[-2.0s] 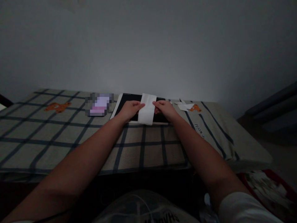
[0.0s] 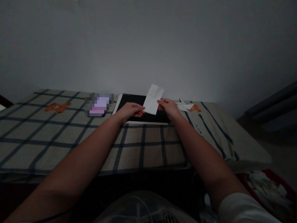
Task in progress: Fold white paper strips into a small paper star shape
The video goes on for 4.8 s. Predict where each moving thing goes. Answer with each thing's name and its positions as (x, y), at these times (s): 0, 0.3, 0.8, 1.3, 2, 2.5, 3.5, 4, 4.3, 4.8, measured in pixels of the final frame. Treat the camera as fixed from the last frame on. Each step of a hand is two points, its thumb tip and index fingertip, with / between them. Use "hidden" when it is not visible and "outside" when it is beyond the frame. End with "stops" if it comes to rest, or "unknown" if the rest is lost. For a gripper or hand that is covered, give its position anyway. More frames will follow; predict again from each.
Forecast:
white paper strip: (153, 100) (148, 105) (146, 102) (146, 103) (150, 102) (148, 103) (148, 108) (148, 114) (144, 119) (148, 117)
left hand: (145, 108)/(145, 110) (142, 103)/(142, 104) (140, 102)/(141, 102) (141, 102)/(143, 103) (141, 98)/(141, 100) (140, 101)/(141, 102) (136, 101)/(139, 103) (143, 107)/(145, 107) (147, 112)/(146, 114) (146, 113)/(146, 115)
right hand: (156, 100)/(158, 103) (152, 105)/(154, 107) (152, 103)/(150, 105) (152, 104)/(151, 106) (156, 103)/(156, 106) (154, 104)/(154, 106) (159, 102)/(157, 102) (155, 106)/(155, 101) (151, 110)/(150, 105) (151, 108)/(151, 108)

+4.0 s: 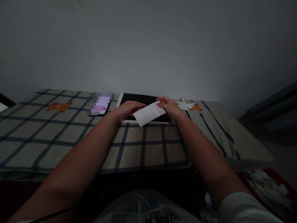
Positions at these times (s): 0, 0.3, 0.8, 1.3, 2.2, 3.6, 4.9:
white paper strip: (149, 113) (145, 118) (149, 116) (152, 114) (145, 118) (144, 113) (141, 112)
left hand: (144, 106)/(146, 106) (148, 111)/(147, 113) (147, 112)/(147, 114) (143, 112)/(145, 111) (147, 110)/(145, 113) (145, 105)/(144, 107) (140, 109)/(143, 104)
right hand: (156, 105)/(156, 100) (152, 109)/(151, 104) (152, 107)/(152, 108) (156, 105)/(155, 105) (153, 102)/(154, 108) (153, 109)/(151, 102) (149, 115)/(147, 115)

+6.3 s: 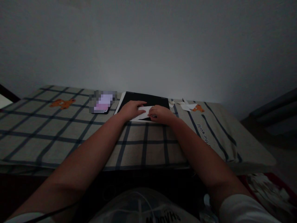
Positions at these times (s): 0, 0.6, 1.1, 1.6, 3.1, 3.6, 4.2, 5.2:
white paper strip: (145, 113) (146, 112) (146, 110) (149, 108) (149, 112) (149, 110) (150, 114) (150, 114)
left hand: (145, 111)/(147, 103) (144, 111)/(146, 105) (144, 107)/(146, 101) (146, 112)/(147, 112) (143, 109)/(145, 102) (143, 105)/(143, 98) (147, 103)/(146, 97) (147, 106)/(146, 106)
right hand: (150, 117)/(148, 117) (151, 116)/(149, 116) (153, 112)/(152, 113) (154, 111)/(153, 112) (155, 110)/(156, 110) (156, 108)/(156, 107) (152, 109)/(152, 110) (153, 109)/(152, 111)

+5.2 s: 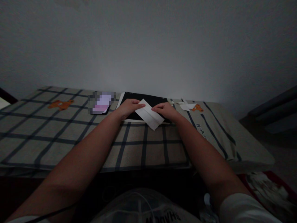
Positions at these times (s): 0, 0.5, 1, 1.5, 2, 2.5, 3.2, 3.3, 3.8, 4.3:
left hand: (146, 106)/(145, 106) (146, 106)/(145, 106) (146, 107)/(144, 107) (147, 107)/(146, 109) (147, 105)/(144, 106) (144, 100)/(142, 99) (147, 103)/(145, 104) (147, 103)/(145, 104) (146, 100)/(145, 104) (146, 99)/(144, 104)

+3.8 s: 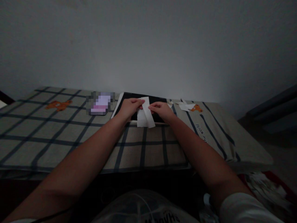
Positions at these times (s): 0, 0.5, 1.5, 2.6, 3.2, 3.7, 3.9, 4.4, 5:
white paper strip: (146, 113) (147, 113) (146, 108) (145, 105) (146, 102) (145, 101) (145, 100) (145, 100) (147, 97)
left hand: (145, 101)/(144, 105) (145, 99)/(143, 105) (146, 102)/(144, 106) (147, 106)/(145, 110) (148, 106)/(145, 110) (148, 107)/(146, 110) (148, 106)/(145, 110) (149, 107)/(145, 110) (149, 109)/(147, 111)

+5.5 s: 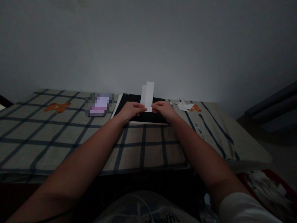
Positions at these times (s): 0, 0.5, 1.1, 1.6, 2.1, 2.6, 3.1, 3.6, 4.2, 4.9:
white paper strip: (148, 97) (146, 101) (146, 105) (145, 108) (145, 111) (144, 115) (143, 118) (143, 119) (145, 116) (147, 109)

